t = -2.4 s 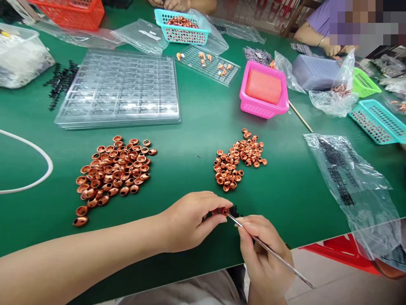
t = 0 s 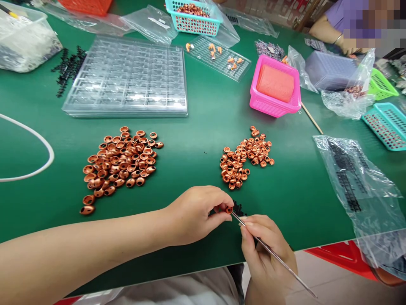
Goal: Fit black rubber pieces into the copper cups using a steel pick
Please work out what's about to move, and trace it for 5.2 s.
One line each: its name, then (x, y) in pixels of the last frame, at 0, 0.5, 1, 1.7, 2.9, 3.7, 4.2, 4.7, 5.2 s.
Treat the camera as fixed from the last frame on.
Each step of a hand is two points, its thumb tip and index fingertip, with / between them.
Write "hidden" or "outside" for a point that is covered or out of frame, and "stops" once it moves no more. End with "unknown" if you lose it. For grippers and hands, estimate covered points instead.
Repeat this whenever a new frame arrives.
steel tweezers: (274, 254) (274, 255) (272, 253) (270, 249) (275, 253) (289, 285) (252, 269) (249, 267) (247, 272)
copper cup: (229, 209) (229, 210) (229, 210) (226, 213) (229, 212) (232, 219) (231, 231) stops
left hand: (230, 215)/(233, 211) (230, 214)/(233, 210) (230, 215)/(233, 212) (229, 212)/(229, 216) (229, 216)/(232, 214) (234, 228)/(235, 222) (237, 239)/(237, 236) (233, 232)/(236, 235) (231, 235)/(234, 238)
right hand: (246, 231)/(246, 229) (245, 231)/(247, 229) (246, 231)/(246, 228) (244, 232)/(245, 228) (243, 231)/(244, 228) (264, 246)/(255, 233) (240, 245)/(231, 235) (239, 249)/(230, 234) (237, 251)/(227, 239)

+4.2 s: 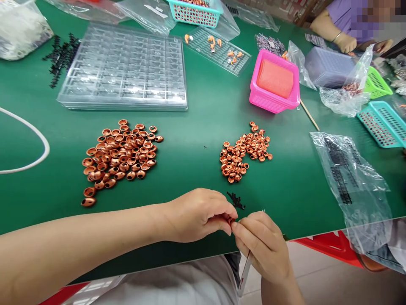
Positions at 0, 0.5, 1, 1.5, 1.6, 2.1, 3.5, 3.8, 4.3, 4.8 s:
steel tweezers: (250, 256) (247, 254) (245, 258) (249, 253) (263, 259) (250, 250) (245, 244) (247, 241) (291, 221) (300, 230)
copper cup: (231, 221) (231, 220) (229, 223) (233, 218) (233, 218) (233, 218) hidden (170, 154) (170, 154) (184, 163)
left hand: (236, 228)/(237, 225) (233, 222)/(235, 225) (230, 225)/(233, 227) (233, 224)/(234, 222) (234, 225)/(234, 222) (234, 225)/(235, 224) (173, 179)/(183, 176) (228, 185)/(229, 185) (227, 192)/(229, 197) (182, 168)/(184, 170)
right hand: (239, 235)/(230, 225) (238, 238)/(230, 225) (236, 240)/(226, 229) (238, 229)/(232, 225) (243, 227)/(239, 224) (237, 227)/(232, 224) (239, 221)/(238, 225) (242, 219)/(240, 222) (278, 214)/(269, 207) (290, 220)/(279, 209)

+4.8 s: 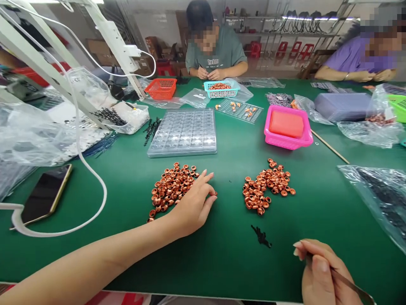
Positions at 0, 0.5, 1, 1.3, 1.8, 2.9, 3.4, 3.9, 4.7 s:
steel tweezers: (336, 275) (352, 280) (307, 255) (305, 264) (306, 262) (304, 262) (301, 263) (300, 263) (299, 272)
copper cup: hidden (252, 227) (248, 221) (247, 220) (249, 220) (250, 222) (250, 223) (250, 223) (250, 229)
left hand: (214, 198)/(215, 200) (249, 231)/(250, 234) (247, 227)/(256, 225) (247, 224)/(256, 222) (251, 225)/(253, 223) (251, 226)/(253, 224) (251, 229)/(253, 225) (251, 229)/(252, 226) (253, 238)/(250, 231)
right hand: (322, 261)/(308, 248) (323, 260)/(312, 253) (282, 245)/(281, 236) (281, 251)/(276, 241) (279, 249)/(276, 243) (278, 249)/(275, 241) (276, 249)/(272, 241) (275, 250)/(272, 241) (271, 255)/(270, 249)

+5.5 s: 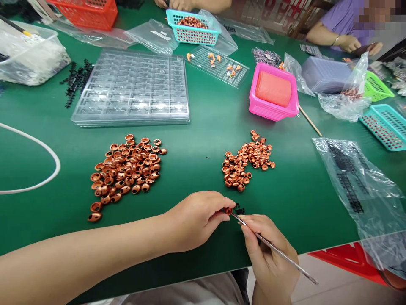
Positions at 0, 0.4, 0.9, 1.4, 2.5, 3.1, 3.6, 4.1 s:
steel tweezers: (274, 247) (276, 250) (274, 250) (272, 257) (272, 254) (261, 258) (273, 257) (288, 273)
right hand: (246, 232)/(247, 226) (249, 231)/(249, 228) (247, 232)/(246, 227) (245, 233)/(244, 229) (244, 233)/(244, 228) (241, 237)/(239, 231) (246, 234)/(247, 231) (260, 240)/(252, 228)

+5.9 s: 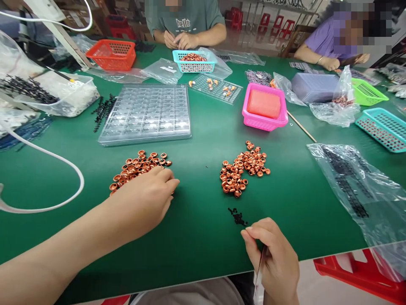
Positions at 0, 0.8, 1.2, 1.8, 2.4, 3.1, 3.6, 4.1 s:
steel tweezers: (261, 269) (306, 251) (297, 237) (274, 232) (275, 233) (275, 237) (273, 236) (272, 236)
left hand: (174, 192)/(177, 192) (228, 215)/(228, 220) (224, 221)/(231, 216) (226, 221)/(227, 220) (227, 220)/(232, 217) (227, 222)/(229, 220) (225, 217)/(233, 217) (226, 219)/(230, 219)
right hand: (247, 236)/(247, 235) (282, 232)/(270, 227) (280, 225)/(269, 218) (256, 226)/(255, 219) (256, 227)/(257, 222) (254, 226)/(252, 224) stops

